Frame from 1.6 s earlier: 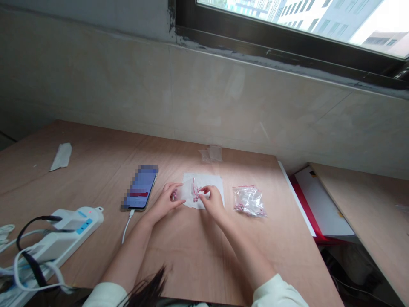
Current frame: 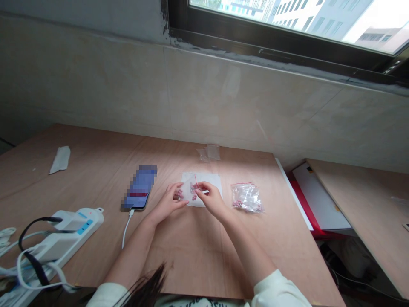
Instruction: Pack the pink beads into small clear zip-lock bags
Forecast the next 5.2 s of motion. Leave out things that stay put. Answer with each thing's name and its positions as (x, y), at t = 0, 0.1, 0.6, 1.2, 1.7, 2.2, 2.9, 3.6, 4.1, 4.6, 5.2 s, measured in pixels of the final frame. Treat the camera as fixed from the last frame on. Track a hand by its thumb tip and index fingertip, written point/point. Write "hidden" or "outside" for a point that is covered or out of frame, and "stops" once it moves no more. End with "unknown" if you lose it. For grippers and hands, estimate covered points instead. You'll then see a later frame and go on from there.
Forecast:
small clear zip-lock bag: (187, 191) (188, 191) (192, 196) (195, 195) (194, 194) (241, 195) (246, 196) stops
small clear zip-lock bag: (213, 152) (213, 152) (213, 152) (213, 152) (213, 152) (213, 152) (212, 153) (198, 187) (196, 186) (186, 192) (186, 188)
left hand: (187, 201)/(184, 185) (187, 202)/(185, 185) (187, 188)/(189, 189) (192, 188)/(192, 191) (194, 186)/(194, 190) (179, 189)/(178, 193) (175, 196)/(176, 201) (189, 184)/(190, 183) (187, 190)/(186, 191) (178, 192)/(175, 193) (178, 186)/(176, 188)
right hand: (197, 188)/(194, 187) (198, 188)/(195, 187) (199, 189)/(201, 188) (200, 187)/(203, 191) (199, 185)/(200, 188) (246, 189)/(248, 187) (217, 160)/(213, 162) (208, 191)/(209, 190) (210, 184)/(212, 181) (193, 190)/(196, 195) (192, 189)/(195, 193)

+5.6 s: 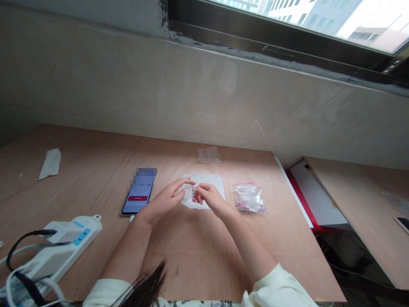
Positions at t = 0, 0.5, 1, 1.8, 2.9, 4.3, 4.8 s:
left hand: (185, 194)/(196, 183) (186, 198)/(188, 181) (188, 200)/(188, 186) (185, 204)/(186, 190) stops
right hand: (197, 192)/(198, 197) (202, 191)/(199, 189) (194, 187)/(195, 186) (199, 198)/(198, 199) (200, 203)/(198, 204) (194, 194)/(191, 194) (198, 199)/(196, 198)

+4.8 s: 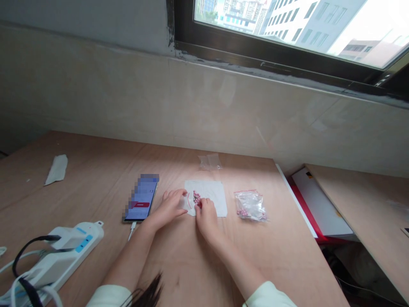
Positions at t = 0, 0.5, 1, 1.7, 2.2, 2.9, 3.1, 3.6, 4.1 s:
small clear zip-lock bag: (185, 202) (183, 200) (189, 198) (201, 206) (199, 212) (228, 205) (247, 202) (254, 199) (253, 199)
left hand: (185, 210)/(187, 196) (187, 208)/(187, 193) (195, 206)/(192, 192) (195, 197)/(195, 201) (201, 201)/(200, 208) (202, 197)/(205, 198) (197, 196)/(198, 198) (185, 194)/(187, 195) (179, 194)/(181, 197)
right hand: (199, 207)/(197, 206) (204, 204)/(202, 205) (194, 201)/(193, 201) (210, 199)/(212, 202) (204, 203)/(203, 205) (229, 201)/(228, 202) (243, 200)/(244, 197) (240, 183)/(250, 179) (218, 169)/(216, 171)

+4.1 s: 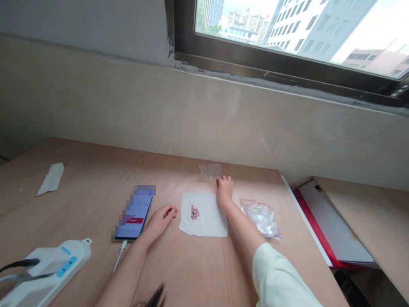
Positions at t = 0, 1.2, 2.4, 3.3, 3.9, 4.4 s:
small clear zip-lock bag: (215, 172) (199, 205) (188, 221) (180, 219) (184, 218) (183, 213)
left hand: (176, 210)/(178, 214) (190, 212)/(192, 210) (184, 222)/(188, 215) (185, 228)/(186, 206) (188, 227)/(189, 206) (190, 222)/(189, 199)
right hand: (219, 182)/(217, 184) (210, 207)/(208, 207) (195, 224)/(194, 232) (193, 216)/(192, 216) (195, 211)/(193, 211) (203, 218)/(201, 219)

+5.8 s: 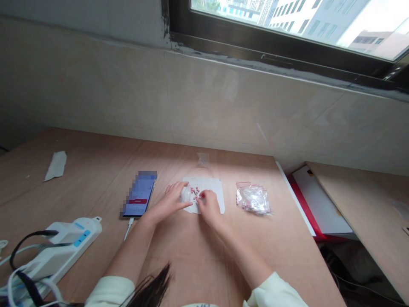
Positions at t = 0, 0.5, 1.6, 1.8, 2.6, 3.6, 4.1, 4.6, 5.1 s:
small clear zip-lock bag: (185, 194) (186, 195) (185, 192) (184, 190) (188, 188) (197, 194) (197, 199) (203, 200) (248, 196)
left hand: (191, 202)/(190, 185) (192, 202)/(191, 185) (190, 201)/(190, 184) (190, 198)/(190, 182) (193, 194)/(192, 178) (192, 184)/(191, 189) (196, 190)/(196, 196) (197, 185)/(199, 191) (181, 201)/(180, 199)
right hand: (199, 198)/(198, 197) (198, 193)/(196, 191) (192, 191)/(191, 190) (200, 190)/(198, 188) (191, 194)/(189, 193) (204, 185)/(205, 189) (202, 192)/(201, 194) (204, 193)/(203, 195) (238, 187)/(245, 178)

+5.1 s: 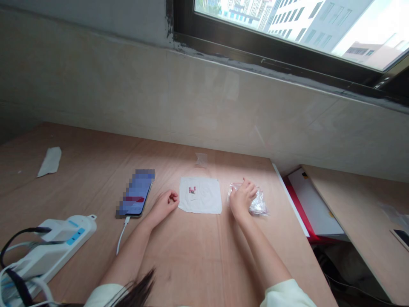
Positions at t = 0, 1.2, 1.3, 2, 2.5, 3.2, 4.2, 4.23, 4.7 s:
small clear zip-lock bag: (201, 159) (198, 161) (191, 174) (193, 198) (193, 200) (190, 202) (182, 194) stops
left hand: (179, 200)/(179, 198) (175, 195)/(177, 193) (176, 186)/(178, 182) (191, 195)/(188, 196) (195, 195)/(193, 199) (186, 205)/(197, 192) (187, 200)/(188, 186) stops
right hand: (236, 188)/(243, 178) (203, 165)/(199, 167) (199, 174)/(195, 177) (197, 192)/(198, 195) (197, 195)/(196, 203) (198, 198)/(201, 202) (195, 187)/(194, 189) (194, 187)/(193, 188) (198, 189)/(196, 190)

